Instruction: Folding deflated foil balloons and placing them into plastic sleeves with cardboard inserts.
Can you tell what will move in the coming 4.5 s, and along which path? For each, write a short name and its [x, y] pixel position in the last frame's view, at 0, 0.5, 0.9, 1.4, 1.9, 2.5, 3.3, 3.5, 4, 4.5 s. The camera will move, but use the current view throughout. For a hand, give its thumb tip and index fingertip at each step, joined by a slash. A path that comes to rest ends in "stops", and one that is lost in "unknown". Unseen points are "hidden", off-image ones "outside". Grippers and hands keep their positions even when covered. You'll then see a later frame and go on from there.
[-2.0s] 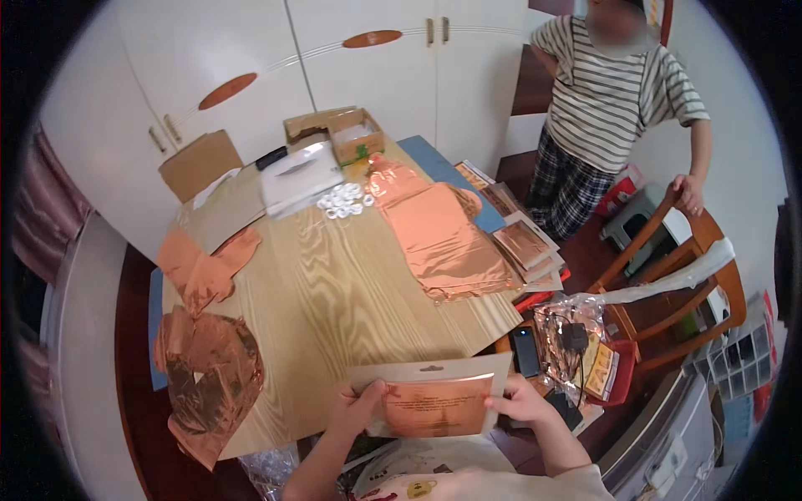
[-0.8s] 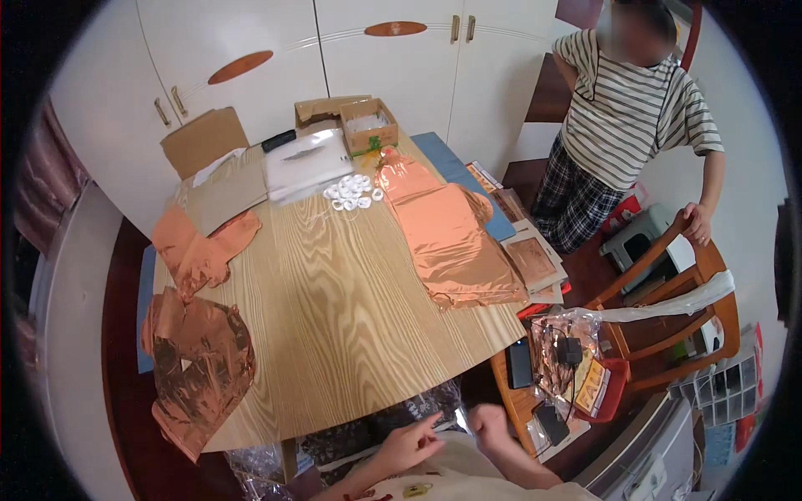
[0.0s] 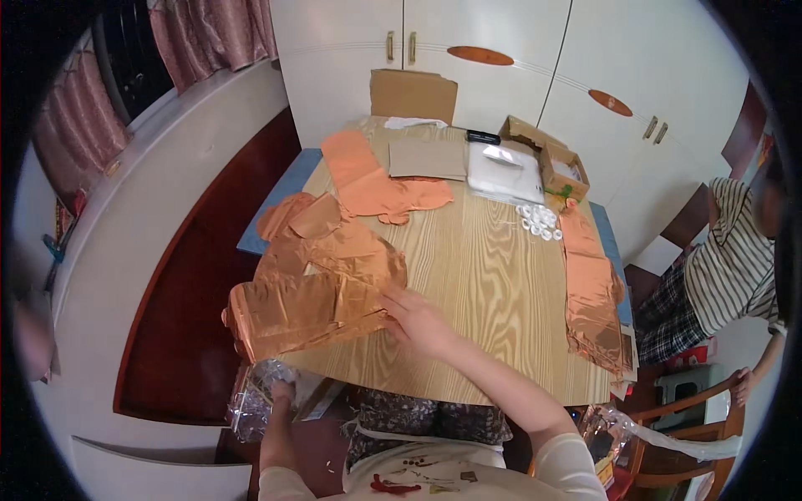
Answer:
copper foil letter A balloon: [320, 288] [343, 291] [401, 299] [437, 305] [453, 305] [474, 306] [460, 312] [465, 311] [464, 312] hidden
left hand: [292, 375]/[292, 375] [260, 367]/[265, 367] [232, 339]/[230, 332] [224, 319]/[215, 294] [383, 298]/[380, 260] [395, 327]/[398, 296] [338, 291]/[318, 274] [357, 302]/[332, 272] [345, 354]/[347, 299] [279, 369]/[316, 327]
right hand: [387, 323]/[380, 296] [445, 313]/[444, 291] [447, 291]/[457, 265] [493, 317]/[478, 291] [471, 346]/[474, 307] [494, 305]/[491, 276] [499, 333]/[497, 295] stops

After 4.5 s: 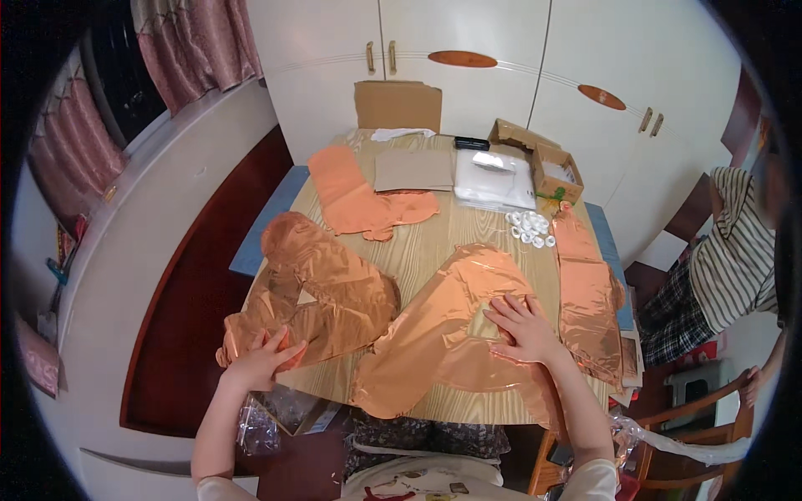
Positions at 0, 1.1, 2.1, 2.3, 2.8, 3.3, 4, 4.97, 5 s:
copper foil letter A balloon: hidden [479, 327] [410, 351] stops
rounded copper foil balloon: [589, 301] [595, 304] [690, 311] [584, 318] [526, 348] [521, 348] [516, 337] [497, 337] [497, 338]
left hand: [271, 387]/[305, 346] [522, 332]/[534, 311] [564, 298]/[559, 285] [498, 245]/[510, 253] [476, 322]/[497, 288] [465, 295]/[469, 284] [466, 260]/[465, 246] [468, 327]/[465, 285] [469, 328]/[466, 285]

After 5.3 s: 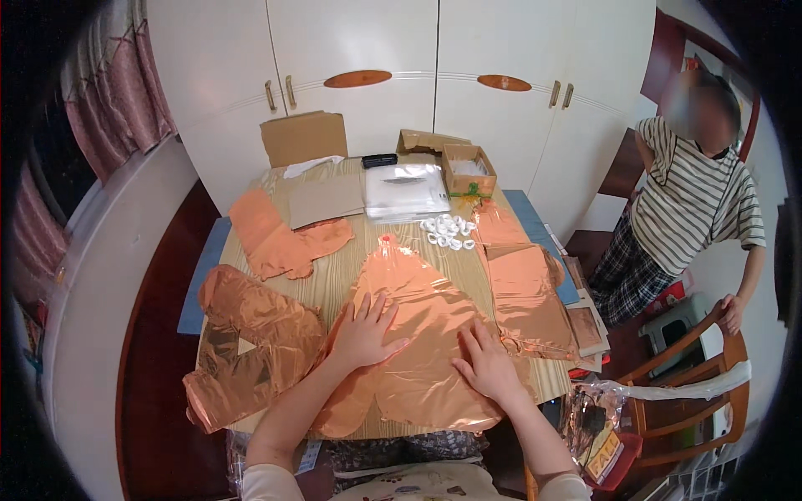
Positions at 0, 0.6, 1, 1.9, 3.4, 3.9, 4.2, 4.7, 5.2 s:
rounded copper foil balloon: [429, 348] [423, 345] [407, 317] stops
copper foil letter L balloon: [278, 244] [278, 244] [278, 244] [269, 244] [294, 170] [373, 160] [428, 207] [459, 349] [456, 354]
left hand: [405, 343]/[393, 302] [402, 337]/[389, 298] [275, 279]/[276, 262] [272, 277]/[268, 272] [278, 281]/[277, 272] [272, 277]/[270, 271] [317, 249]/[325, 258] [410, 334]/[411, 338] [432, 329]/[432, 330]
right hand: [454, 361]/[467, 327] [454, 360]/[465, 330] [321, 293]/[318, 271] [289, 252]/[291, 254] [312, 125]/[317, 120] [382, 111]/[380, 102] [390, 202]/[385, 196] [423, 429]/[404, 429] [423, 439]/[412, 435]

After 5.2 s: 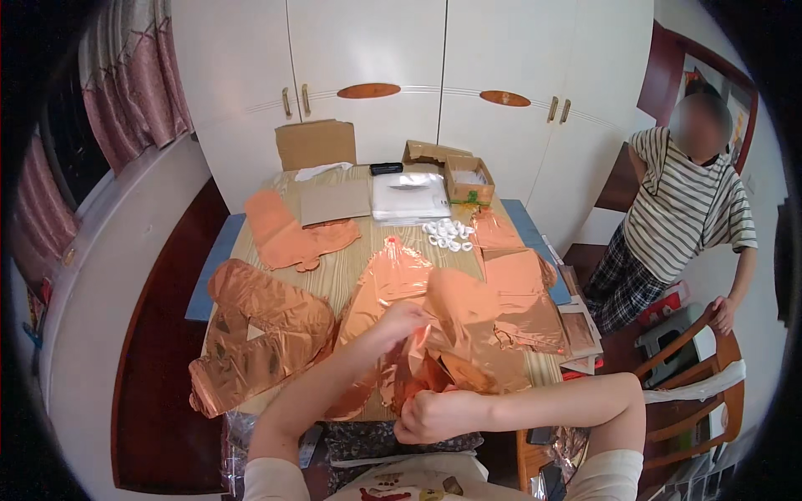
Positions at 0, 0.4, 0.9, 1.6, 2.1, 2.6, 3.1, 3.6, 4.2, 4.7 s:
copper foil letter L balloon: [451, 338] [447, 340] [463, 346] [459, 347] [426, 332] [424, 339] [419, 341] stops
left hand: [429, 320]/[430, 322] [421, 320]/[424, 323] [448, 327]/[449, 325] [436, 339]/[442, 346] [391, 295]/[394, 291] [388, 305]/[387, 301] [391, 308]/[376, 287] [395, 334]/[380, 302] [388, 338]/[382, 316] [380, 353]/[382, 341]
right hand: [419, 419]/[408, 414] [418, 421]/[405, 408] [428, 420]/[413, 412] [430, 435]/[417, 427] [412, 404]/[395, 393] [449, 371]/[451, 355] [454, 353]/[451, 334] [447, 349]/[446, 326] [442, 343]/[445, 323] [440, 339]/[442, 324]

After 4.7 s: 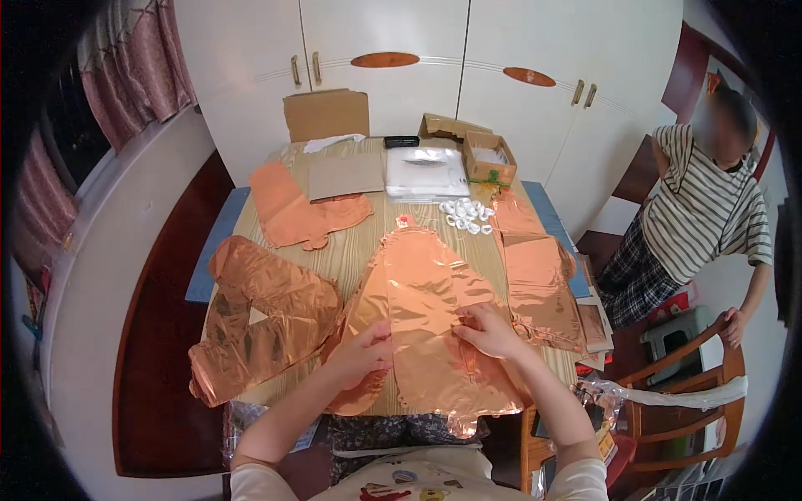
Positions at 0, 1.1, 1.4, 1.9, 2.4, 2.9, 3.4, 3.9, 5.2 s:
left hand: [393, 343]/[395, 328] [389, 339]/[393, 319] [390, 324]/[382, 292] [399, 290]/[385, 264] [403, 299]/[387, 268] [419, 323]/[418, 289] [419, 322]/[419, 289] [421, 322]/[420, 288] [425, 331]/[413, 291]
right hand: [456, 329]/[459, 312] [458, 318]/[459, 305] [465, 291]/[468, 277] [445, 242]/[442, 240] [447, 243]/[444, 243] [467, 297]/[481, 278] [489, 282]/[483, 281] [467, 313]/[469, 303] [454, 308]/[446, 283]

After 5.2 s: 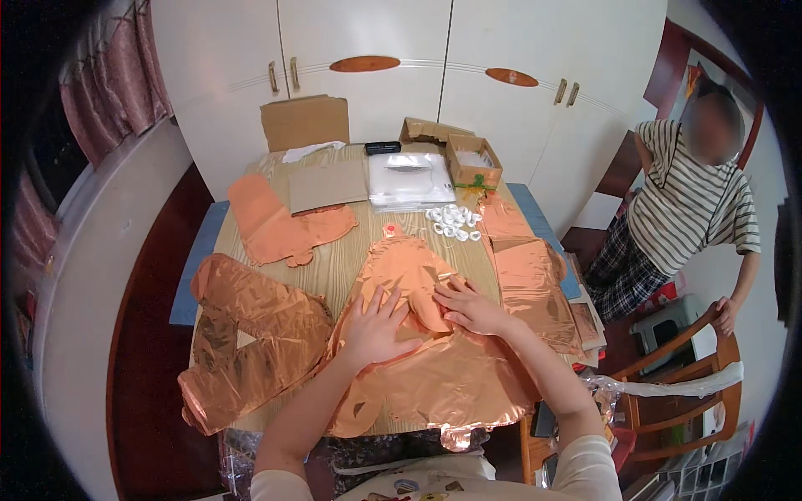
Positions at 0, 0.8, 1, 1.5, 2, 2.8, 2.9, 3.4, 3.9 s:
copper foil letter L balloon: [429, 351] [426, 353] [429, 352] [426, 346] [427, 344] [416, 340] stops
left hand: [418, 344]/[403, 303] [437, 338]/[441, 311] [438, 346]/[442, 311] [439, 356]/[442, 312] [440, 360]/[441, 311] [438, 362]/[443, 309] [437, 358]/[444, 309] [442, 354]/[444, 309] [441, 370]/[443, 309]
right hand: [446, 318]/[436, 292] [446, 344]/[432, 279] [445, 341]/[435, 281] [493, 419]/[490, 389] [493, 425]/[478, 426] [454, 428]/[460, 410] [448, 428]/[449, 414] [444, 433]/[439, 421] [446, 434]/[441, 432]

